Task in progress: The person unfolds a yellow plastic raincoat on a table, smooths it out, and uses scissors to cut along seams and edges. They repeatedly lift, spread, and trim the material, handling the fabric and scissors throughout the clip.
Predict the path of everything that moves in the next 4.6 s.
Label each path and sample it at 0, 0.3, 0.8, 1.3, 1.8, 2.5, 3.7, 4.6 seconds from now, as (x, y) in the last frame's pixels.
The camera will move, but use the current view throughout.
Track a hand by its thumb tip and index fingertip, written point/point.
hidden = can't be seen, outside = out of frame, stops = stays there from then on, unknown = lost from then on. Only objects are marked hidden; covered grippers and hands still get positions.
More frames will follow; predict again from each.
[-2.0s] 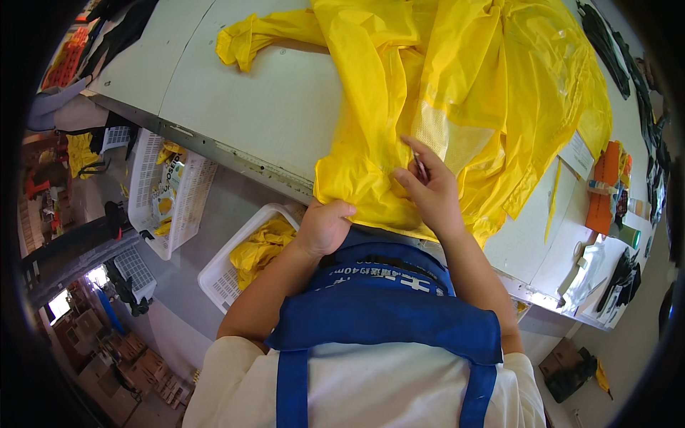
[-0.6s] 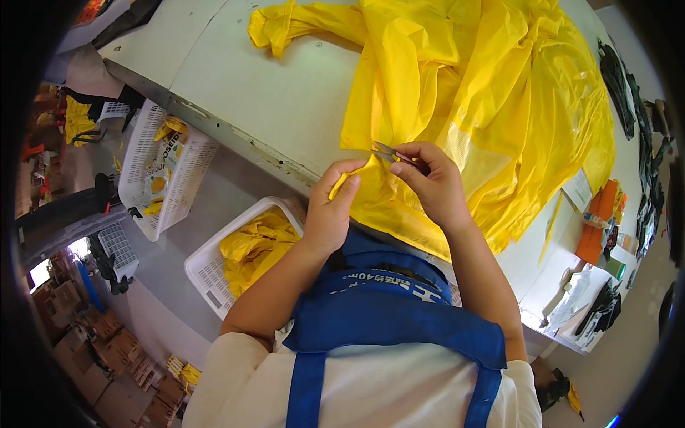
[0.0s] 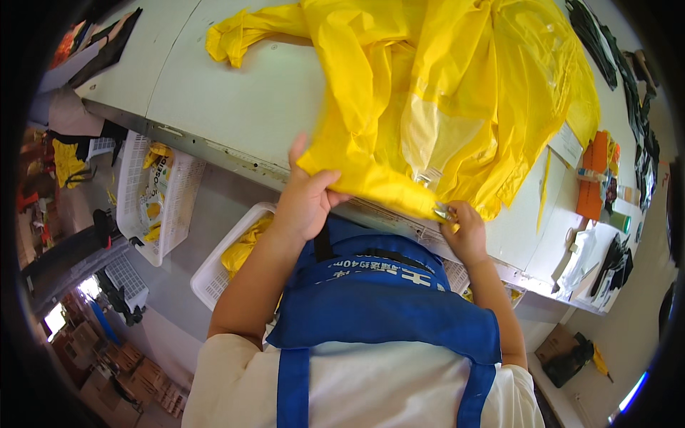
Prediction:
yellow plastic raincoat: (428, 102) (452, 96) (462, 98) (469, 92) (469, 84) (471, 86) (408, 55) (390, 60)
small thread snips: (444, 213) (489, 194) (525, 170) (461, 186) (563, 210) (573, 209) (568, 93) (398, 178)
left hand: (335, 173)/(318, 136) (373, 123)/(381, 73) (435, 145)/(428, 151) (441, 155)/(434, 161) (389, 125)/(394, 118) (414, 228)/(412, 223) (187, 135)/(165, 134) (418, 5)/outside
right hand: (438, 224)/(449, 207) (477, 203)/(474, 201) (513, 182)/(522, 167) (464, 198)/(471, 178) (555, 217)/(559, 206) (571, 208)/(567, 209) (561, 102)/(556, 98) (421, 172)/(392, 152)

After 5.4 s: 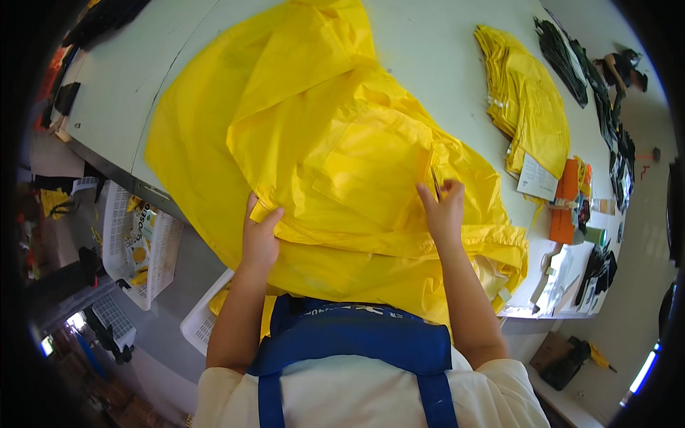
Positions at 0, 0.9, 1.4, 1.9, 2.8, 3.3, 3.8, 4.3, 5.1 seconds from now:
yellow plastic raincoat: (332, 177) (327, 183) (279, 180) (252, 187) (251, 192) (233, 198) (241, 195) (263, 177) (354, 167)
small thread snips: (437, 186) (482, 193) (322, 225) (310, 228) (261, 207) (217, 217) (222, 224) (273, 142) (414, 282)
left hand: (280, 208)/(273, 182) (279, 210)/(273, 193) (282, 207)/(281, 201) (284, 219)/(279, 220) (217, 251)/(214, 242) (195, 226)/(188, 224) (234, 223)/(226, 219) (298, 260)/(292, 241) (342, 201)/(331, 161)
right hand: (421, 188)/(443, 185) (469, 189)/(470, 187) (326, 237)/(329, 230) (314, 231)/(306, 219) (291, 208)/(287, 207) (254, 213)/(248, 204) (257, 219)/(261, 196) (305, 126)/(313, 114) (408, 270)/(417, 262)

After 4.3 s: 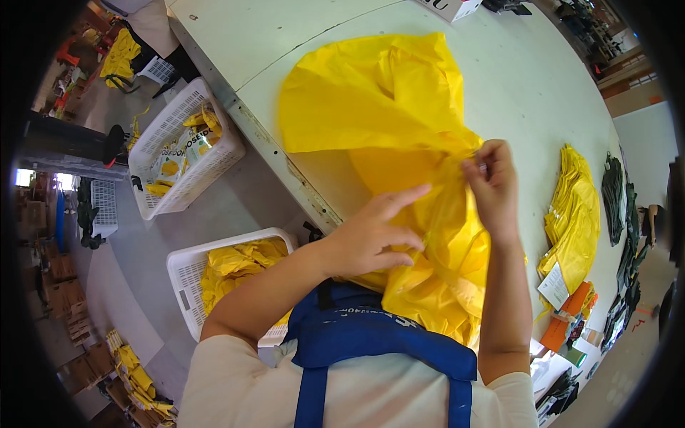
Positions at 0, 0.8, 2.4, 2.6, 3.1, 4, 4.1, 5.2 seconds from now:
yellow plastic raincoat: (412, 177) (460, 209) (537, 205) (523, 182) (433, 221) (437, 240) (435, 240) (466, 267)
small thread snips: (478, 164) (446, 318) (539, 305) stops
left hand: (406, 254)/(411, 237) (442, 228)/(448, 195) unknown
right hand: (468, 162)/(480, 158) (447, 309)/(456, 305) (531, 314)/(524, 316) (496, 355)/(490, 357) (458, 347)/(460, 346) (447, 347)/(449, 339) (445, 345)/(447, 338) (511, 339)/(517, 335)

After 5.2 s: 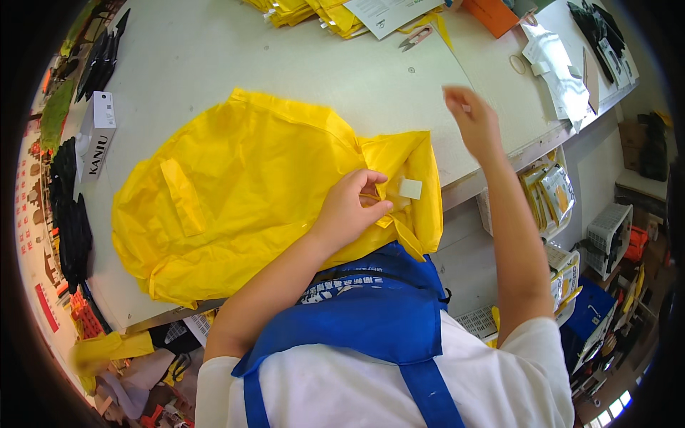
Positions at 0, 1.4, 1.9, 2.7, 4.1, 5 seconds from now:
yellow plastic raincoat: (273, 193) (275, 190) (273, 190) (266, 191) (272, 193) (259, 188)
small thread snips: (415, 37) (420, 194) (441, 159) (447, 121) stops
left hand: (381, 202)/(383, 179) (376, 217)/(381, 182) (375, 231)/(392, 183) (373, 229)/(376, 200) (389, 216)/(380, 212) (349, 212)/(344, 190)
right hand: (448, 106)/(445, 93) (407, 201)/(414, 184) (420, 168)/(434, 169) (442, 119)/(459, 110) (392, 217)/(390, 202) (417, 173)/(415, 160)

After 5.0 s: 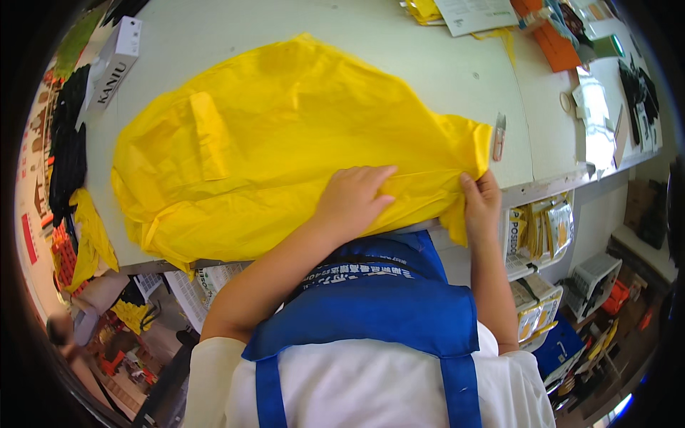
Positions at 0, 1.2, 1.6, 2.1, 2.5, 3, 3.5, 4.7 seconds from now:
yellow plastic raincoat: (300, 150) (272, 158) (250, 172) (237, 179) (232, 182) (218, 191) (225, 188) (232, 186)
left hand: (391, 197)/(391, 174) (246, 212)/(241, 205) (213, 253)/(207, 247) (213, 213)/(211, 206) (206, 209)/(206, 201) (210, 231)/(197, 220) (215, 234)/(203, 222) (175, 238)/(166, 228)
right hand: (462, 175)/(462, 162) (333, 155)/(324, 143) (279, 189)/(282, 184) (281, 186)/(287, 176) (219, 216)/(215, 209) (208, 228)/(209, 225) (325, 176)/(319, 161) (424, 133)/(442, 102)

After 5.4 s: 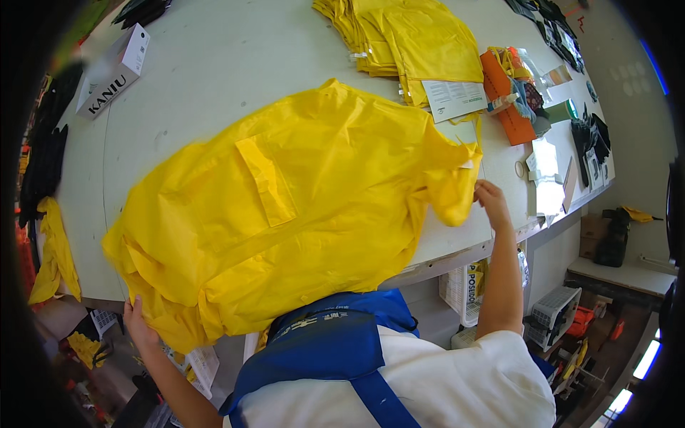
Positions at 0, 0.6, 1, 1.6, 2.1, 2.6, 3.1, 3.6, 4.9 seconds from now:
yellow plastic raincoat: (300, 209) (191, 276) (161, 326) (164, 336) (196, 302) (188, 310) (222, 276) (234, 269) (170, 339)
small thread snips: hidden (524, 189) (194, 279) (179, 270) (166, 263) (186, 285) (210, 215) (315, 126) (169, 343)
left hand: (135, 295)/(136, 287) (150, 322)/(144, 317) (155, 366)/(149, 359) (164, 374)/(158, 365) (203, 349)/(190, 340) (160, 312)/(155, 314) (166, 309)/(173, 305) (211, 362)/(208, 348) (172, 357)/(153, 355)
right hand: (474, 188)/(468, 188) (516, 180)/(517, 178) (204, 288)/(177, 272) (149, 304)/(138, 284) (167, 286)/(165, 282) (183, 303)/(178, 296) (209, 231)/(196, 226) (304, 140)/(297, 132) (180, 341)/(159, 340)

